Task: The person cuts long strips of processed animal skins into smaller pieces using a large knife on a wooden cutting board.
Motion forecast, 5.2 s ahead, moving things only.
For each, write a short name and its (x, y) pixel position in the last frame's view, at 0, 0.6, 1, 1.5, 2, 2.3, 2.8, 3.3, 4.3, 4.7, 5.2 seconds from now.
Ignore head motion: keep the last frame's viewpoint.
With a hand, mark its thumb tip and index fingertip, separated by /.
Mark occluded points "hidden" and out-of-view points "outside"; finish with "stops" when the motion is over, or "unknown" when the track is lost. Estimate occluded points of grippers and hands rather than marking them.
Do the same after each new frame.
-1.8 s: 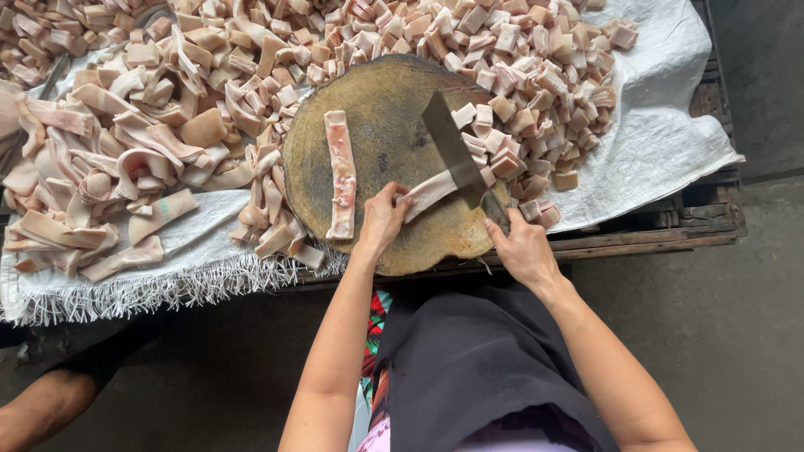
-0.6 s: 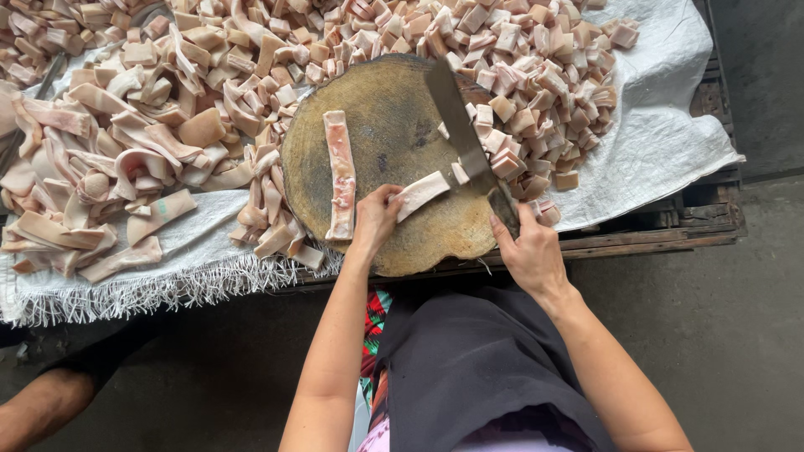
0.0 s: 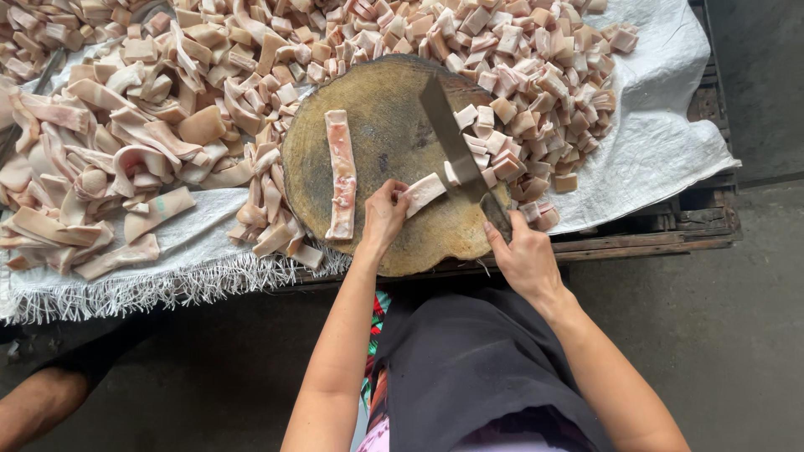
large cleaver knife: (461, 157) (452, 173) (429, 202) (494, 151) (448, 204) (467, 189) (480, 179) (468, 149) (441, 181) (462, 116) (455, 155)
pale skin strip: (422, 193) (422, 194) (424, 198) (440, 175) hidden hidden hidden hidden hidden hidden hidden
skin strip with red patches: (342, 175) (342, 175) (342, 175) (342, 175) (342, 175) (342, 163) (423, 159) (412, 204) (413, 200) (410, 200) (401, 203)
left hand: (408, 195)/(403, 189) (410, 196)/(409, 187) (409, 200)/(398, 183) (451, 196)/(432, 163) (333, 186)/(317, 180) (362, 200)/(347, 199) (405, 179)/(410, 175) (389, 211)/(379, 210) (386, 212)/(381, 208) (392, 208)/(387, 206) (392, 204)/(385, 203)
right hand: (487, 226)/(500, 223) (480, 241)/(493, 240) (457, 257)/(476, 252) (509, 230)/(519, 219) (480, 258)/(492, 249) (495, 246)/(510, 234) (501, 240)/(519, 233) (495, 232)/(507, 223) (465, 233)/(485, 227) (484, 224)/(497, 218) (483, 227)/(496, 228)

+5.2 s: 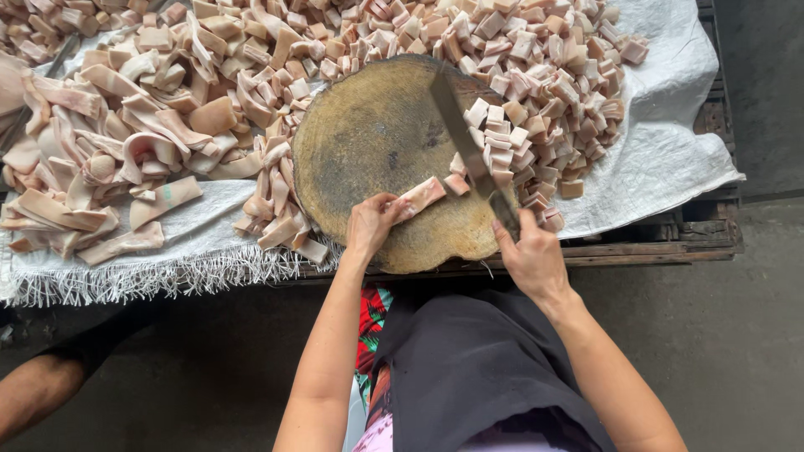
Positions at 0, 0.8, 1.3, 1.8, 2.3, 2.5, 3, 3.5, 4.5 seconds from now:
large cleaver knife: (471, 153) (485, 111) (457, 144) (500, 108) (436, 184) (453, 174) (432, 176) (479, 112) (492, 109)
skin strip with red patches: (412, 201) (419, 194) (421, 181) (423, 189) (406, 200) (404, 203) (405, 203) (396, 206) (417, 189)
left hand: (404, 201)/(397, 199) (413, 189)/(401, 192) (384, 211)/(381, 193) (411, 208)/(404, 204) (378, 210)/(375, 200) (379, 211)/(377, 204) (380, 212)/(377, 205) (374, 215)/(370, 210) (398, 195)/(392, 187)
right hand: (496, 226)/(508, 227) (496, 223)/(510, 224) (484, 222)/(497, 227) (517, 223)/(525, 217) (462, 235)/(484, 233) (479, 230)/(486, 244) (459, 239)/(476, 232) (503, 216)/(515, 213) (501, 217)/(513, 223)

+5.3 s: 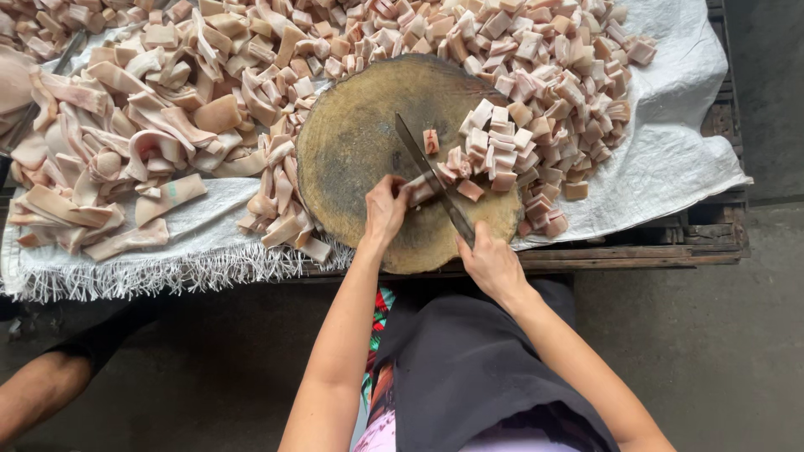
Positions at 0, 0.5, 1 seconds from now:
large cleaver knife: (433, 180) (455, 124) (426, 170)
left hand: (406, 186)/(402, 183) (398, 182)/(396, 171) (421, 201)/(417, 193)
right hand: (458, 236)/(477, 232) (476, 229)/(490, 225) (453, 226)/(471, 233)

